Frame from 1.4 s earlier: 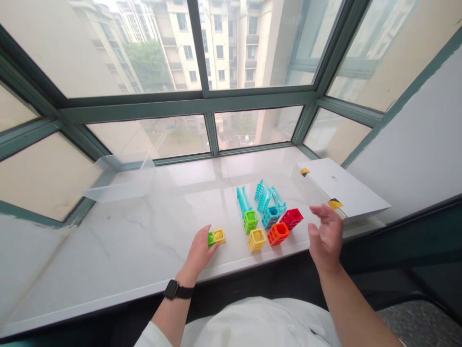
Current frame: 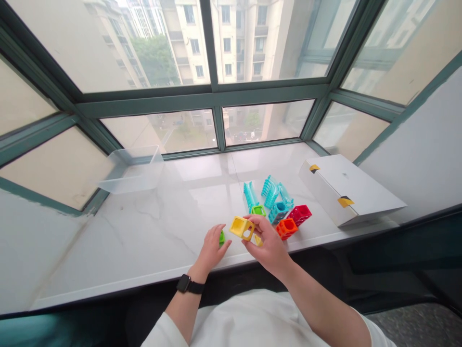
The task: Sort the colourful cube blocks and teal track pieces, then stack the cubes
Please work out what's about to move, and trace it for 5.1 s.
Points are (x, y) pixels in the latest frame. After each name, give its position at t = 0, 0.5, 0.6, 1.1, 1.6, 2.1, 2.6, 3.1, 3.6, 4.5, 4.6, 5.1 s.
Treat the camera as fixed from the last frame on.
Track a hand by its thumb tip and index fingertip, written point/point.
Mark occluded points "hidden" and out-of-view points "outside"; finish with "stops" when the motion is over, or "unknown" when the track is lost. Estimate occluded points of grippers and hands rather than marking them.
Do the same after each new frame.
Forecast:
yellow cube block: (242, 227) (247, 232) (247, 233) (247, 235) (252, 233) (278, 218) (274, 224) (267, 227) stops
right hand: (244, 240)/(247, 224) (248, 243)/(252, 230) (249, 243)/(251, 232) (251, 244)/(252, 226) (256, 241)/(256, 221) (283, 224)/(280, 209) (283, 229)/(273, 215) (275, 231)/(266, 219) (276, 231)/(265, 219) (275, 232)/(264, 219) (275, 232)/(265, 218) (274, 231)/(269, 213)

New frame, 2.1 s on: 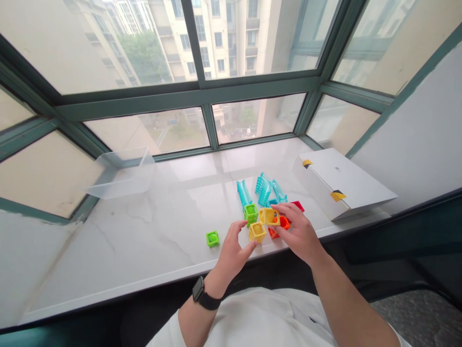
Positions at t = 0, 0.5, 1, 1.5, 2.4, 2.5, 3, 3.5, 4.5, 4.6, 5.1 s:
yellow cube block: (269, 217) (266, 223) (259, 227) stops
green cube block: (212, 238) (212, 238) (212, 238) (212, 238) (212, 238) (212, 238) (212, 238) (222, 238) (223, 241) (223, 241) (221, 247)
left hand: (255, 241)/(249, 224) (255, 239)/(254, 225) (256, 239)/(254, 224) (256, 238)/(255, 224) (255, 240)/(254, 225) (252, 241)/(252, 226) (211, 244)/(210, 231) (222, 241)/(220, 231) (219, 248)/(220, 224) (219, 245)/(220, 225) (221, 242)/(224, 232)
right hand: (274, 223)/(271, 207) (275, 228)/(265, 214) (267, 230)/(258, 218) (268, 230)/(257, 218) (267, 230)/(257, 218) (267, 231)/(257, 217) (265, 230)/(260, 212) (251, 245)/(240, 240) (233, 247)/(228, 227) (234, 247)/(228, 228) (231, 254)/(225, 235)

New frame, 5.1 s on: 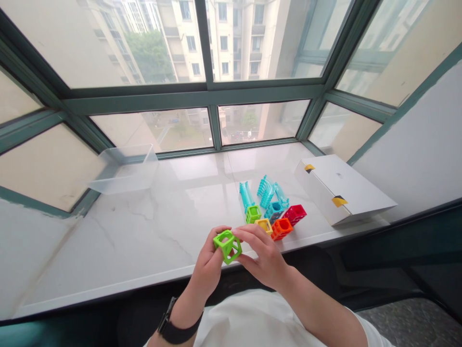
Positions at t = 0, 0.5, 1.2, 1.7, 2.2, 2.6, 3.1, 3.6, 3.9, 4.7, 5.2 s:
green cube block: (227, 246) (232, 252) (252, 217) (261, 196) (254, 203) (254, 205) (254, 207) stops
left hand: (226, 241)/(228, 232) (235, 236)/(236, 239) (247, 229)/(245, 211) (249, 215)/(245, 199) (253, 221)/(249, 202) (253, 220)/(250, 205) (253, 221)/(249, 206) (254, 220)/(250, 208) (254, 220)/(250, 209) (252, 223)/(250, 210) (251, 225)/(252, 211)
right hand: (237, 253)/(232, 234) (243, 254)/(233, 237) (258, 222)/(251, 206) (268, 204)/(260, 189) (263, 207)/(254, 196) (263, 208)/(253, 199) (262, 210)/(252, 202) (260, 211)/(251, 203) (259, 212)/(251, 204) (261, 213)/(253, 207) (264, 215)/(254, 209)

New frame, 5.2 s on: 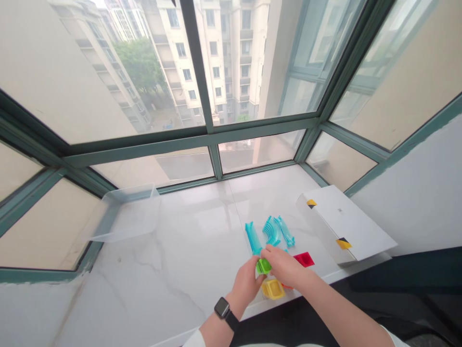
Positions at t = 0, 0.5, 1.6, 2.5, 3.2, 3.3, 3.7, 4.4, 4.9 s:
yellow cube block: (275, 289) (275, 289) (275, 289) (275, 288) (240, 289) (236, 285) (243, 283) (245, 286) (242, 292)
yellow cube block: (269, 295) (269, 295) (269, 295) (269, 303) (219, 298) (215, 292) (214, 272) stops
yellow cube block: hidden hidden (269, 285) (272, 303) (226, 300) (222, 295) (231, 287) (232, 294) (205, 308)
yellow cube block: hidden hidden (269, 280) (271, 282) (233, 282) (230, 278) (238, 276) (239, 280) (235, 289)
left hand: (262, 277)/(262, 261) (249, 278)/(246, 262) (238, 295)/(239, 301) (240, 298)/(239, 302) (217, 297)/(222, 284) (212, 293)/(217, 279) (213, 274)/(210, 258) (213, 271)/(206, 254) (233, 300)/(237, 284)
right hand: (276, 271)/(265, 263) (275, 268)/(262, 257) (253, 313)/(244, 308) (283, 295)/(268, 282) (243, 299)/(233, 282) (239, 294)/(231, 280) (241, 289)/(239, 276) (242, 291)/(239, 276) (242, 297)/(236, 283)

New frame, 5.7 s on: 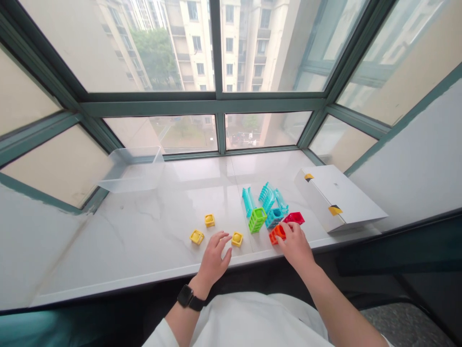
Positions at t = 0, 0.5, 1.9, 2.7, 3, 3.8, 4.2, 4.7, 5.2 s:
green cube block: (259, 215) (259, 215) (259, 215) (260, 215) (242, 214) (242, 223) (237, 226) (231, 229) (227, 226)
green cube block: (253, 227) hidden hidden (237, 222) (211, 224) (209, 228) stops
green cube block: (256, 224) hidden hidden (244, 220) (226, 216) (227, 225) (221, 231) (211, 211) (219, 211)
green cube block: (257, 220) hidden hidden (252, 217) (235, 215) (235, 224) (229, 229) (203, 244) (203, 244)
orange cube block: (281, 231) (251, 236) (225, 215) stops
orange cube block: (276, 235) (242, 238) (218, 224) stops
orange cube block: (273, 239) (233, 240) (194, 222) (200, 219) stops
left hand: (227, 248)/(232, 237) (235, 246)/(236, 229) (199, 219)/(198, 217) (237, 227)/(239, 213) (210, 230)/(209, 216) (214, 237)/(208, 223) (219, 241)/(214, 225) (211, 214)/(211, 204) (222, 213)/(222, 205)
right hand: (282, 235)/(280, 222) (248, 245)/(247, 231) (239, 231)/(233, 224) (255, 220)/(257, 208) (236, 218)/(238, 210) (238, 225)/(239, 218) (233, 230)/(234, 222) (232, 228)/(232, 220) (226, 238)/(228, 224)

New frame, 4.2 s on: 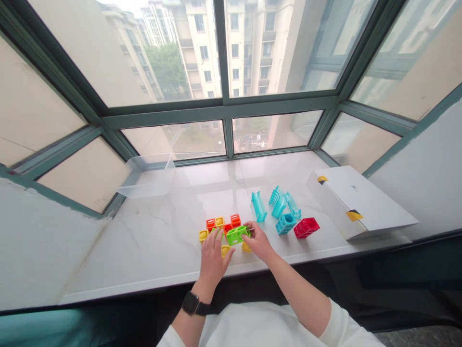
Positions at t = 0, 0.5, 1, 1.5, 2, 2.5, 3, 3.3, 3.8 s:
green cube block: (247, 231) (241, 234) (237, 231) stops
green cube block: (232, 237) (221, 216) (228, 216) stops
green cube block: (240, 234) (214, 248) stops
blue cube block: (288, 222) (288, 222) (288, 222) (281, 219) (262, 230) (235, 247) (233, 242) stops
blue cube block: (284, 226) (284, 226) (284, 226) (269, 229) (251, 233) (212, 226) (208, 222) stops
blue cube block: (280, 228) (280, 228) (280, 228) (261, 232) (239, 236) (205, 228) (197, 230) (192, 231) (203, 253)
left hand: (230, 246)/(224, 231) (221, 219)/(221, 209) (231, 218)/(232, 209) (225, 213)/(221, 203) (238, 242)/(234, 224) (212, 230)/(212, 219) (206, 226)/(207, 213) (199, 226)/(198, 222) (202, 242)/(200, 235)
right hand: (244, 235)/(244, 227) (243, 233)/(242, 224) (237, 244)/(238, 229) (271, 222)/(271, 211) (261, 237)/(256, 225) (235, 255)/(233, 242) (242, 247)/(238, 235) (249, 246)/(247, 234) (242, 248)/(241, 235)

